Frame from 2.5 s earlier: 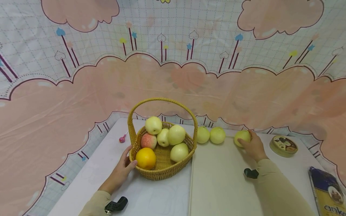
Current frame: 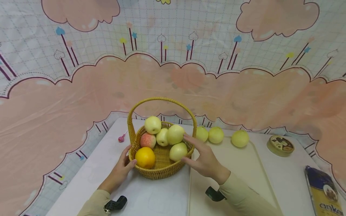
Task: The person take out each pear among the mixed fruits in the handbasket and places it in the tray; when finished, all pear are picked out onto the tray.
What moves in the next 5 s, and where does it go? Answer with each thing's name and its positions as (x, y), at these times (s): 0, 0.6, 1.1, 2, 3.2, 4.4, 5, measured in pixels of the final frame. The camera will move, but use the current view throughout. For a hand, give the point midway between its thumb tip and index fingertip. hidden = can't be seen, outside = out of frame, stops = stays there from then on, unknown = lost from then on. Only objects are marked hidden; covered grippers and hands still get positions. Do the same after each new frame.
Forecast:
pale green pear: (176, 134) (176, 134) (175, 134) (175, 134) (172, 137) (183, 151) (184, 152)
right hand: (179, 148) (167, 136) (167, 133) (168, 131) (165, 133) (176, 150) (180, 152)

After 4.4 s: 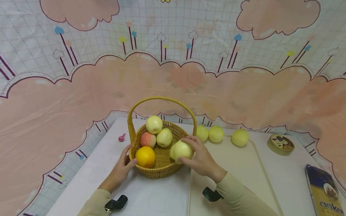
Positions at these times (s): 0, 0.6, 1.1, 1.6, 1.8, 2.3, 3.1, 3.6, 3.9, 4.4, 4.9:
pale green pear: (183, 151) (184, 152) (187, 154) (204, 154) (209, 151) (208, 147) (204, 147) (202, 146) stops
right hand: (176, 149) (180, 152) (183, 154) (199, 153) (204, 150) (205, 145) (201, 143) (202, 142) stops

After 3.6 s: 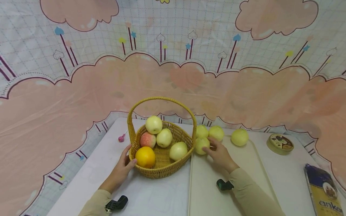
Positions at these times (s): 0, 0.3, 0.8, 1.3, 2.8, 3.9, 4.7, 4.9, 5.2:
pale green pear: (178, 151) (178, 151) (178, 151) (178, 151) (178, 151) (177, 153) (169, 158) (165, 159) (164, 159)
right hand: (202, 142) (202, 141) (202, 141) (203, 141) (173, 144) (167, 137) (163, 143) (158, 147) (158, 149)

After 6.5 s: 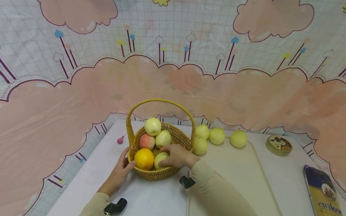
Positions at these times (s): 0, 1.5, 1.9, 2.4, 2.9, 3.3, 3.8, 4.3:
pale green pear: (163, 161) (215, 156) (222, 152) (222, 151) (219, 150) (219, 149) (221, 148) (225, 149)
right hand: (155, 158) (210, 150) (217, 146) (217, 144) (216, 143) (215, 143) (216, 142) (220, 142)

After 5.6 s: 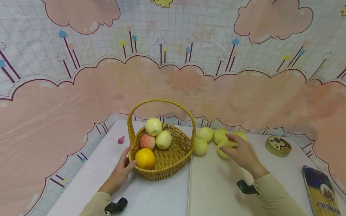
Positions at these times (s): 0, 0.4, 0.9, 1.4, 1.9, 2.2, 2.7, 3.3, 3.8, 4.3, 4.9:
pale green pear: (164, 140) (164, 140) (164, 140) (164, 140) (164, 140) (164, 140) (164, 140) (164, 143) (163, 151) stops
right hand: (219, 141) (205, 147) (187, 150) (170, 147) (164, 144) (162, 140) (161, 138) (161, 138) (159, 142) (158, 145) (156, 146)

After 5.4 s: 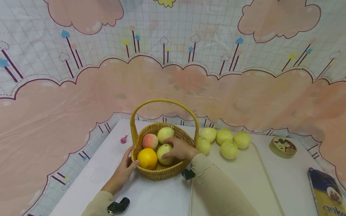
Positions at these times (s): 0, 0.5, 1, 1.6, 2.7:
pale green pear: (165, 154) (166, 154) (167, 149) (188, 153) (241, 159)
right hand: (158, 149) (158, 150) (160, 146) (181, 149) (235, 153)

